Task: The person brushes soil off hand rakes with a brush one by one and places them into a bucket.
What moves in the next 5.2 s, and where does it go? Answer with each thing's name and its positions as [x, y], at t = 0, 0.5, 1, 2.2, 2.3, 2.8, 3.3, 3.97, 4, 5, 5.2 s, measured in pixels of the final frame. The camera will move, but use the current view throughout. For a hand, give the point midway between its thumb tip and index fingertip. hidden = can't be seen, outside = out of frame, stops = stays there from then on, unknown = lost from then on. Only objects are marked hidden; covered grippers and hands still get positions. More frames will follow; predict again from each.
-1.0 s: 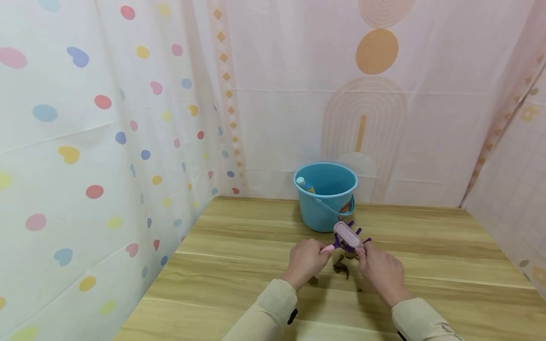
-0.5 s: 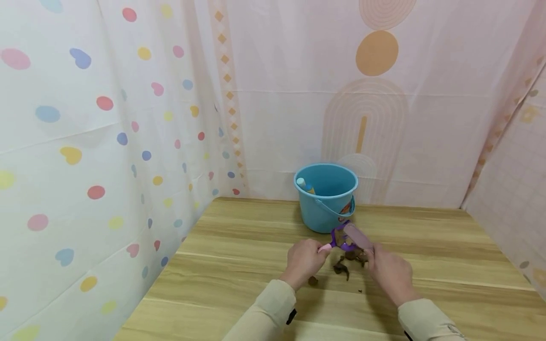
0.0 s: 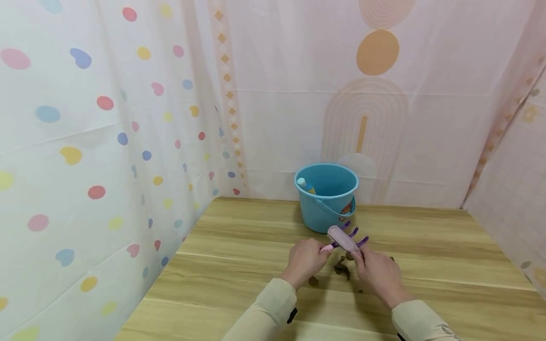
purple hand rake with pink handle: [335, 245] [334, 245] [333, 241] [328, 239] [328, 238] [334, 242] [333, 243] [321, 202] [321, 199] [320, 173] [328, 177]
pale pink cleaning brush: [347, 242] [352, 242] [362, 236] [370, 241] [369, 240] [352, 239] [367, 233] [388, 230] [387, 230] [387, 241] [388, 243]
left hand: [314, 253] [312, 253] [309, 250] [303, 248] [304, 248] [311, 250] [308, 252] [293, 211] [292, 208] [298, 170] [305, 172]
right hand: [343, 255] [349, 254] [356, 248] [363, 250] [362, 248] [348, 253] [363, 247] [379, 242] [379, 242] [378, 252] [379, 254]

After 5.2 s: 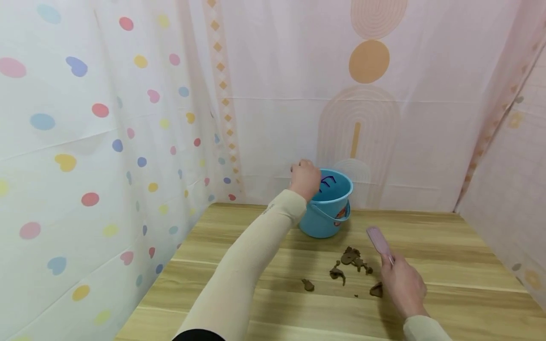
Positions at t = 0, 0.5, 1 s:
left hand: [300, 177] [305, 180] [309, 185]

